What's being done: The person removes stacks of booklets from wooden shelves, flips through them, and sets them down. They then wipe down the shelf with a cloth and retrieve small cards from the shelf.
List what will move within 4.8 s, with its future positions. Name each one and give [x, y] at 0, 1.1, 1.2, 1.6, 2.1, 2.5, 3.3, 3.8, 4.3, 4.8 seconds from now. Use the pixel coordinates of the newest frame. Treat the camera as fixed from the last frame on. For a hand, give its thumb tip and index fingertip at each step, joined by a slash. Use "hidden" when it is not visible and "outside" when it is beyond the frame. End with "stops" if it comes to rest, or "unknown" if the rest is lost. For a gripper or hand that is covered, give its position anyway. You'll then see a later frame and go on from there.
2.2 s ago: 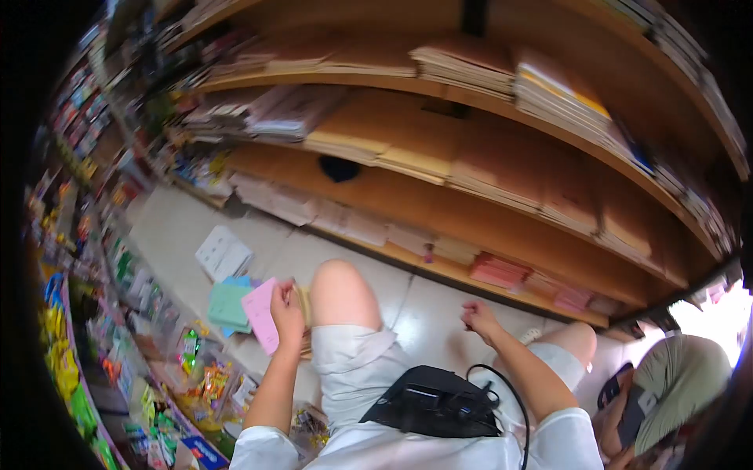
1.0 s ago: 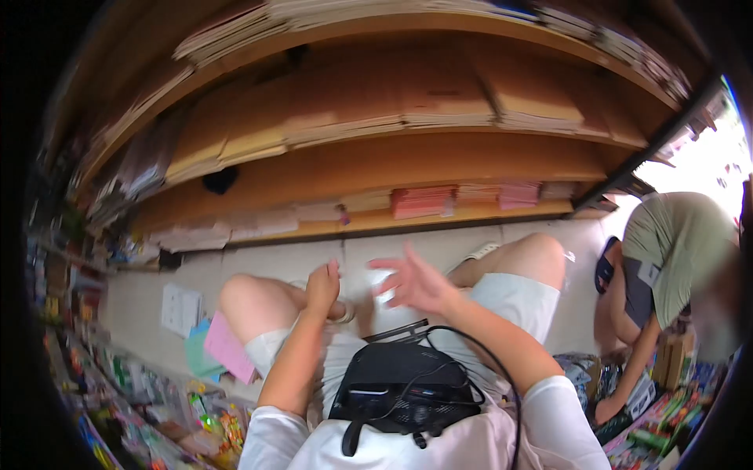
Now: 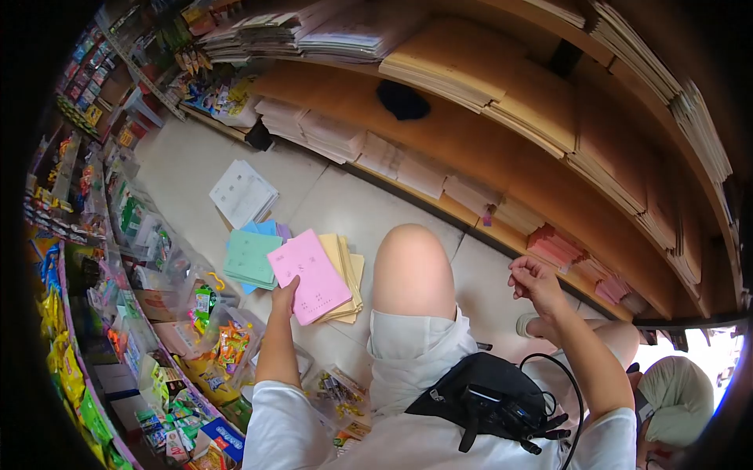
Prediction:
left hand: [298, 278]/[294, 278] [299, 230]/[288, 227] [336, 213]/[326, 205] [506, 221]/[502, 210] [497, 224]/[491, 219] [491, 225]/[488, 223] [486, 228]/[481, 225] [488, 245]/[481, 239] [476, 209]/[467, 202] [419, 117]/[413, 100]
right hand: [516, 268]/[514, 269] [600, 262]/[619, 257] [596, 266]/[616, 256] [611, 246]/[595, 239] [607, 237]/[605, 235] [564, 229]/[555, 229] [569, 288]/[561, 294] [554, 300]/[555, 308] [544, 314]/[547, 313] [543, 323]/[547, 323]

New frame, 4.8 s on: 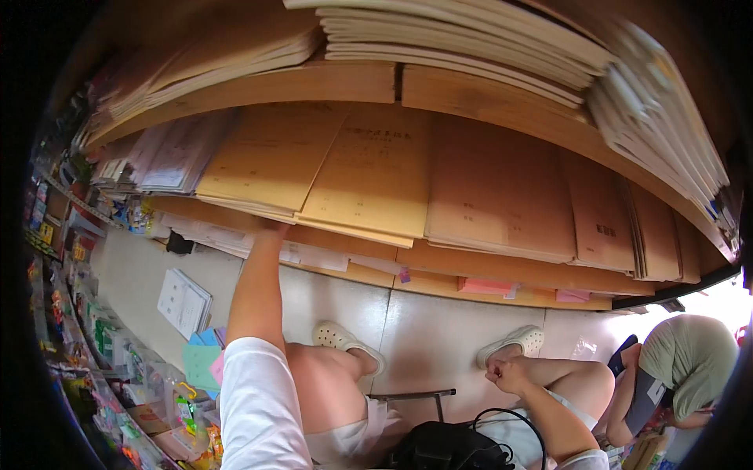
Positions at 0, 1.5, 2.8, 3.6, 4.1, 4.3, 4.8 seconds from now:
small blue card packet: hidden hidden hidden hidden [468, 311] [442, 330] [397, 348]
left hand: [284, 206]/[274, 187] [300, 441]/[286, 431] [420, 375]/[419, 359] [404, 372]/[398, 364] [407, 370]/[403, 361] [411, 354]/[406, 347] [387, 354]/[380, 357]
right hand: [487, 375]/[493, 372] [481, 385]/[484, 380] [507, 371]/[508, 362] [497, 279]/[499, 275] [479, 316]/[474, 313] [462, 336]/[453, 333] [421, 323]/[417, 310]

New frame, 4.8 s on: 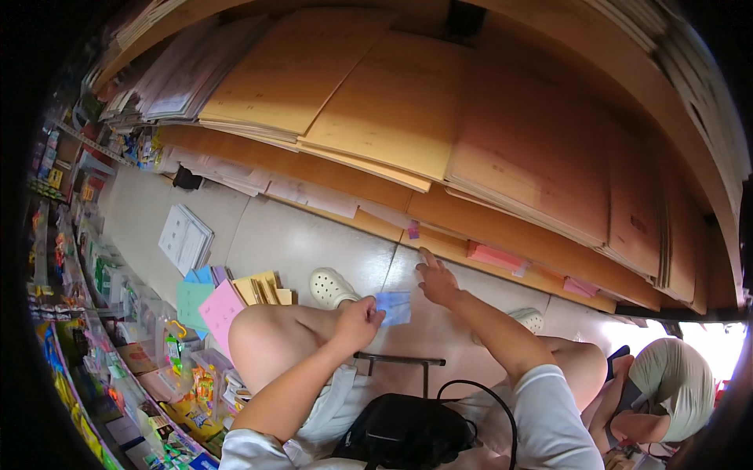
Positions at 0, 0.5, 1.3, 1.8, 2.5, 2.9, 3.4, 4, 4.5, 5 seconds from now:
small blue card packet: [393, 308] [403, 311] [428, 306] [544, 299] [549, 367] [560, 359] stops
small pink-purple trinket: [413, 230] [413, 230] [440, 335] [539, 321] [559, 358] stops
left hand: [381, 313]/[373, 315] [390, 312]/[383, 311] [429, 313]/[430, 309] [490, 336]/[489, 334] [430, 336]/[428, 339] [431, 339]/[430, 341] [416, 343]/[413, 346] [399, 351]/[394, 352] [407, 352]/[401, 352] [413, 356]/[409, 355]
right hand: [423, 284]/[421, 270] [410, 278]/[415, 245] [445, 350]/[448, 335] [562, 308]/[562, 293] [554, 372]/[554, 373] [547, 342]/[546, 342] [549, 316]/[551, 305] [528, 280]/[529, 265] [520, 281]/[523, 265] [524, 273]/[526, 261]

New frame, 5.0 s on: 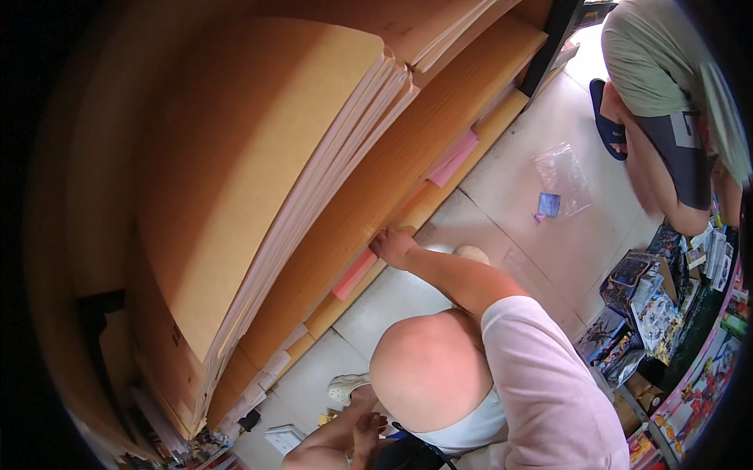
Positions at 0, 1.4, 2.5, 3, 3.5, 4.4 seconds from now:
white cards with red print: hidden [386, 255] [391, 234] [396, 244] [396, 244] [419, 253]
right hand: [381, 251]/[371, 239] [405, 258]/[385, 240] [394, 254]/[374, 240] [420, 258]/[409, 242] [402, 245]/[406, 247] [432, 253]/[431, 255]

